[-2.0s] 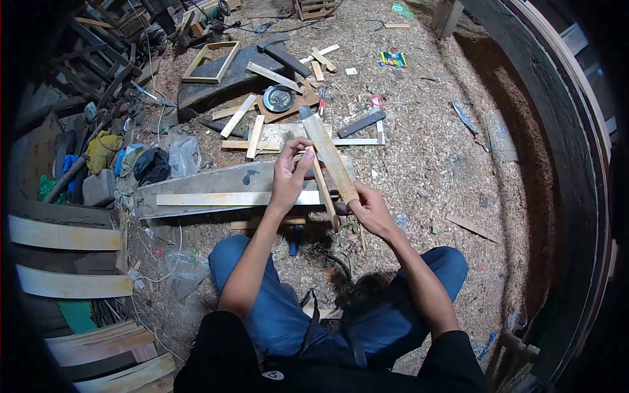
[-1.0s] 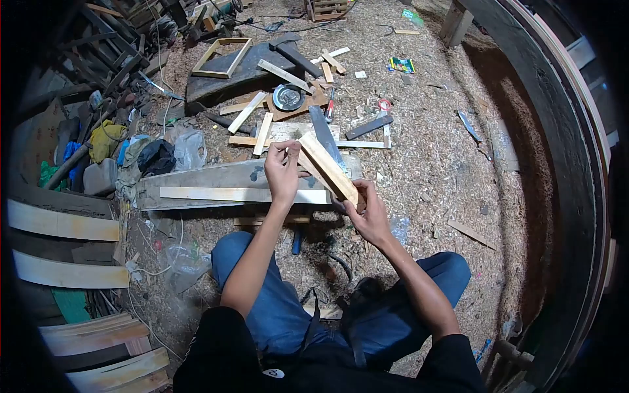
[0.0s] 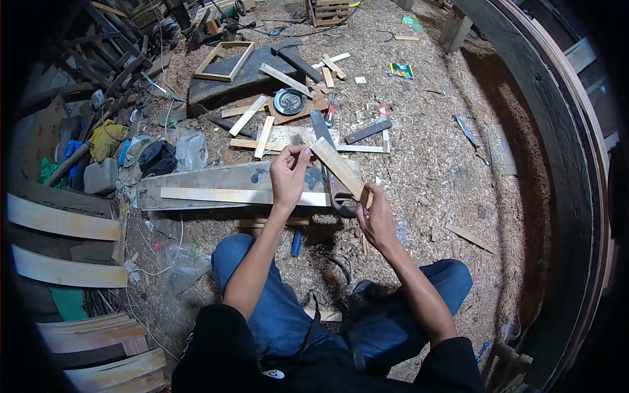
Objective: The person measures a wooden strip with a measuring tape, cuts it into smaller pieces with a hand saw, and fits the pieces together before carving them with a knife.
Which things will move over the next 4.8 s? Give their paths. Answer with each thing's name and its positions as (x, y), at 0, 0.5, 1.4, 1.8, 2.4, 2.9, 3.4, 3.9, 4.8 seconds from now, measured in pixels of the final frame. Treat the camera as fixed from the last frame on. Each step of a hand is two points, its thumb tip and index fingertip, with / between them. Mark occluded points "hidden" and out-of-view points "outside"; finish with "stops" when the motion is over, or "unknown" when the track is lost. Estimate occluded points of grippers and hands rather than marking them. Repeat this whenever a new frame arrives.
short wooden strip: (334, 172) (332, 176) (328, 177) (334, 181) (337, 180) (320, 184) (302, 187) (303, 192) (329, 193)
short wooden strip: (340, 168) (337, 171) (334, 174) (340, 181) (347, 180) (348, 183) (347, 185) (363, 188) (356, 194)
left hand: (309, 150)/(311, 150) (303, 149)/(312, 146) (313, 171)/(316, 147) (336, 192)/(333, 170) (339, 193)/(341, 165) (335, 193)/(334, 168) (330, 192)/(330, 174) (336, 197)/(336, 177) (341, 192)/(335, 183)
right hand: (360, 205)/(369, 186) (352, 206)/(360, 188) (353, 200)/(355, 179) (339, 202)/(345, 171) (350, 196)/(349, 170) (355, 199)/(347, 172) (351, 200)/(343, 173) (344, 196)/(351, 187) (349, 197)/(356, 185)

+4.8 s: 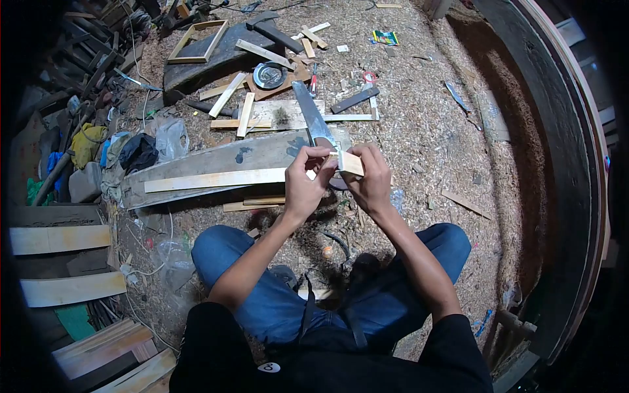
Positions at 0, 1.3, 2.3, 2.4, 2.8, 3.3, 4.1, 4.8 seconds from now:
short wooden strip: (320, 165) (321, 186) (305, 163) (296, 158) (289, 152) (314, 161) hidden hidden
short wooden strip: (351, 164) (351, 158) (360, 154) (355, 159) (371, 158) hidden hidden hidden
hand saw with brown handle: (319, 132) (319, 132) (319, 132) (319, 134) (341, 130) (375, 147) stops
bunch of wooden strips: (258, 203) (258, 203) (258, 203) (258, 203) (258, 203) (258, 203) (260, 210) (270, 208)
left hand: (334, 163)/(327, 153) (321, 162)/(320, 155) (306, 156)/(312, 163) (290, 151)/(299, 158) (293, 162)/(287, 158) (313, 162)/(314, 157) (233, 218)/(226, 211) (236, 210)/(236, 206)
right hand: (343, 168)/(350, 154) (333, 165)/(334, 153) (347, 153)/(361, 146) (348, 164)/(362, 154) (365, 170)/(373, 167) (336, 162)/(344, 158) (267, 218)/(270, 201) (270, 211)/(270, 203)

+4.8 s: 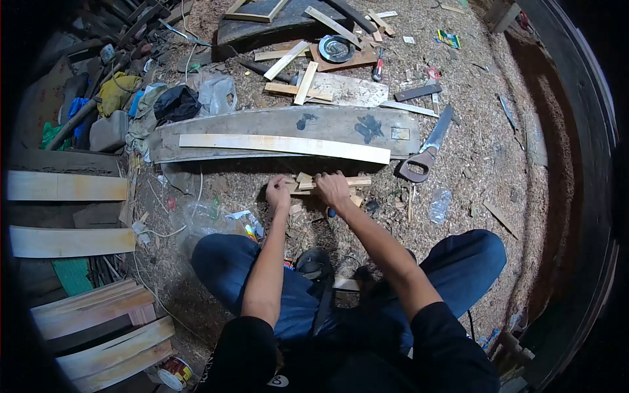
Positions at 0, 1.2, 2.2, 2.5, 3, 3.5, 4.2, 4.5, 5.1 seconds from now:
long pale wooden strip: (285, 144) (295, 140) (199, 31) outside outside outside outside outside outside
bunch of wooden strips: (324, 185) (356, 204) (539, 156) (527, 15) outside outside outside outside outside
blue-handled file: (332, 208) (360, 187) (534, 143) (520, 22) outside outside outside outside outside
left hand: (280, 181)/(281, 177) (322, 161)/(324, 139) (362, 65)/outside outside outside outside outside outside outside
right hand: (320, 188)/(321, 180) (344, 213)/(351, 205) (500, 196)/(494, 167) (492, 58)/(480, 65) outside outside outside outside outside

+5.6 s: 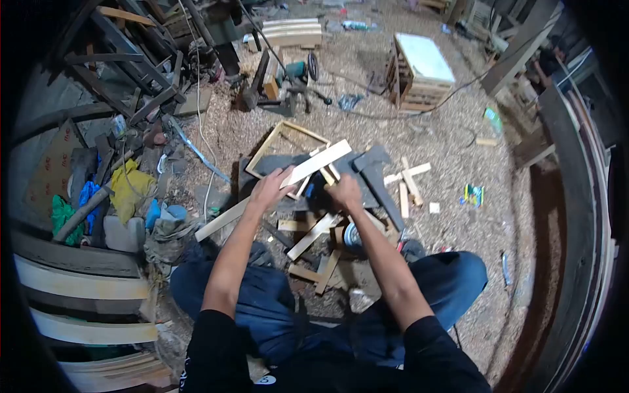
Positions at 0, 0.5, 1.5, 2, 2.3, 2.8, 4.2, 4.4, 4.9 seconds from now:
short wooden strip: hidden hidden hidden (328, 237) (319, 222) (317, 199) (357, 182) stops
long pale wooden strip: (273, 190) (256, 201) (235, 214) stops
bunch of wooden strips: (339, 187) (347, 207) (336, 242) (332, 258) (326, 257) stops
blue-handled file: (316, 187) (330, 186) (340, 183) (340, 183) (340, 183) (343, 179) (359, 183) (357, 189) (361, 185)
left hand: (294, 183)/(292, 162) (271, 199)/(268, 182) (328, 217)/(328, 215) (328, 222)/(328, 223) (321, 208)/(320, 206) (315, 195)/(314, 190) (346, 194)/(343, 183) stops
right hand: (328, 185)/(340, 181) (336, 198)/(350, 191) (328, 233)/(336, 224) (325, 251)/(333, 241) (341, 215)/(351, 202) (330, 192)/(346, 190) (363, 203)/(367, 192) stops

